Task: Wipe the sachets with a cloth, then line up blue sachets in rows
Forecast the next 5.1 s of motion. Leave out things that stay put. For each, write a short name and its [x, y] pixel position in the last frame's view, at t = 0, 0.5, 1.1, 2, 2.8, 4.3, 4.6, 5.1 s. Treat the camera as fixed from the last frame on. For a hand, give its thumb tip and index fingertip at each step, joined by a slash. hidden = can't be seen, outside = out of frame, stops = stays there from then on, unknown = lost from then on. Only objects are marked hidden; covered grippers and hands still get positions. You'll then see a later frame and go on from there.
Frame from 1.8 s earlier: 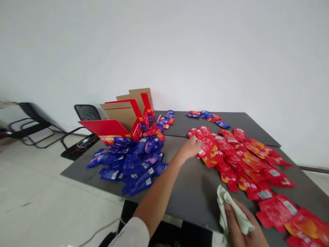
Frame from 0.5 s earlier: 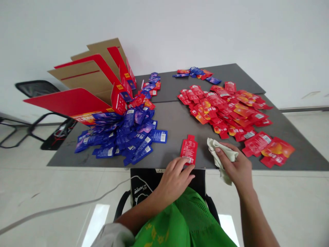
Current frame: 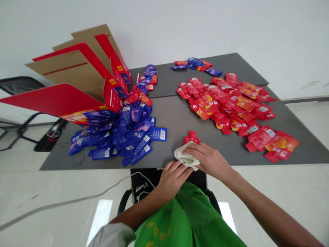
white cloth: [186, 156] [192, 131] [194, 124] [216, 138] [221, 147] [198, 124] [189, 151] [212, 131]
red sachet: [191, 141] [190, 150] [190, 149] [192, 148] [189, 149] [195, 144] [197, 138] [196, 142]
left hand: [189, 175]/[193, 169] [188, 173]/[193, 169] [188, 172]/[193, 169] [193, 148]/[191, 141] [197, 138]/[196, 138] [195, 171]/[197, 172] [195, 171]/[197, 172] [199, 161]/[199, 151]
right hand: [190, 158]/[184, 152] [192, 137]/[190, 127] [195, 127]/[193, 119] [213, 136]/[215, 128] [219, 143]/[223, 137] [199, 128]/[198, 119] [194, 153]/[188, 145] [210, 131]/[211, 122]

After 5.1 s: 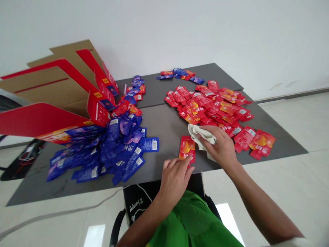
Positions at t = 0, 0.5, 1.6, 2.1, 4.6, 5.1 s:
white cloth: [201, 137] [218, 156] [219, 155] [216, 154] hidden hidden
red sachet: [187, 149] [189, 145] [181, 93] [181, 93] hidden hidden
left hand: [193, 168]/[192, 158] [193, 153]/[186, 148] [184, 89]/[185, 96] [186, 91]/[183, 98] [142, 94]/[139, 92] [148, 83]/[149, 82]
right hand: [199, 137]/[199, 128] [216, 151]/[218, 145] [216, 154]/[216, 146] [215, 155]/[214, 148] unknown

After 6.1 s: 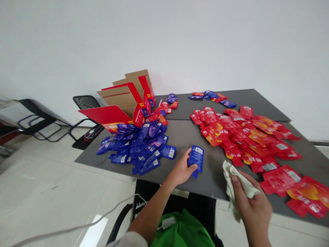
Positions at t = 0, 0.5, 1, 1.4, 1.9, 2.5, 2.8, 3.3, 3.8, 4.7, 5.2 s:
white cloth: [236, 185] [235, 184] [193, 172] [197, 145] [194, 154] [192, 161] [201, 144] [229, 175] [229, 174] [196, 148] [192, 159]
blue sachet: [196, 160] [194, 161] [194, 158] [193, 160] [193, 163] [193, 161] [192, 160] [195, 157] [194, 160] [192, 161] [191, 164]
left hand: [197, 165]/[192, 148] [202, 198]/[203, 184] [194, 194]/[199, 187] [194, 192]/[199, 187] [194, 192]/[199, 188] [194, 192]/[199, 188] [200, 191]/[200, 183] [209, 170]/[196, 155] [191, 166]/[192, 152] [189, 192]/[194, 185] [189, 192]/[194, 186]
right hand: [234, 177]/[237, 173] [232, 176]/[236, 172] [198, 174]/[194, 165] [199, 147]/[196, 140] [195, 158]/[191, 150] [194, 164]/[190, 156] [201, 146]/[201, 137] [225, 170]/[229, 165] [225, 169]/[230, 165] [198, 150]/[196, 143] [194, 165]/[190, 156]

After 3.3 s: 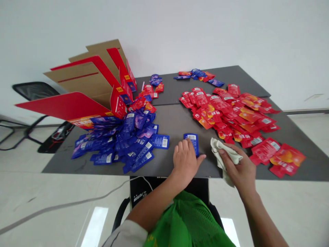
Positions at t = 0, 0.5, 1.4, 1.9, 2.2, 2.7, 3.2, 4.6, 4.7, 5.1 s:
white cloth: [224, 156] [224, 155] [189, 134] [187, 146] [198, 130] [222, 157] stops
blue sachet: [192, 145] [191, 148] [189, 150] [188, 153] [190, 149] [192, 145] [183, 149] [161, 143] [161, 140] [163, 148]
left hand: [204, 154]/[190, 141] [187, 153]/[187, 138] [187, 178]/[192, 170] [187, 178]/[192, 171] [193, 175]/[193, 167] [201, 157]/[189, 144] [180, 146]/[180, 156] [159, 143]/[160, 138] [166, 142]/[168, 141] [182, 117]/[177, 124]
right hand: [220, 151]/[223, 145] [221, 150]/[223, 145] [191, 136]/[189, 128] [189, 151]/[185, 143] [198, 133]/[198, 124] [219, 152]/[222, 146] stops

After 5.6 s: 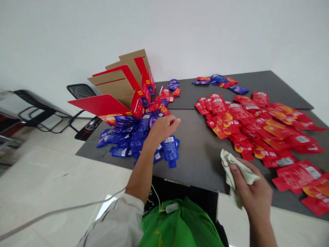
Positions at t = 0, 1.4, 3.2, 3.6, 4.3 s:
white cloth: [235, 172] hidden [235, 169] [242, 170] [241, 172]
red sachet: hidden hidden [212, 75] [213, 159] [203, 162]
left hand: [180, 120]/[175, 128] [174, 92]/[171, 91] [210, 71]/[213, 74] [213, 150]/[209, 154] [204, 173]/[203, 156]

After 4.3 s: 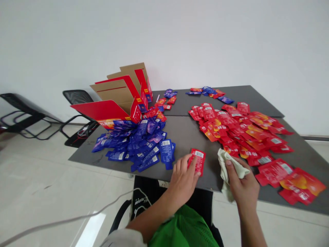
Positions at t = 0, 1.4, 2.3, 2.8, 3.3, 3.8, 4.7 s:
white cloth: [230, 169] [190, 167] [196, 148] [195, 159] [222, 165] [230, 174] [224, 190]
red sachet: [197, 162] [198, 159] [195, 164] [195, 165] [196, 162] [196, 159] [292, 181]
left hand: [198, 172]/[197, 157] [190, 189]/[196, 185] [190, 187]/[196, 185] [191, 188]/[197, 186] [201, 180]/[199, 165] [198, 170]/[193, 166] [293, 180]/[282, 188]
right hand: [227, 161]/[230, 159] [198, 173]/[189, 165] [199, 151]/[195, 143] [196, 165]/[192, 155] [220, 165]/[222, 157] [229, 169]/[233, 164] [224, 182]/[221, 177]

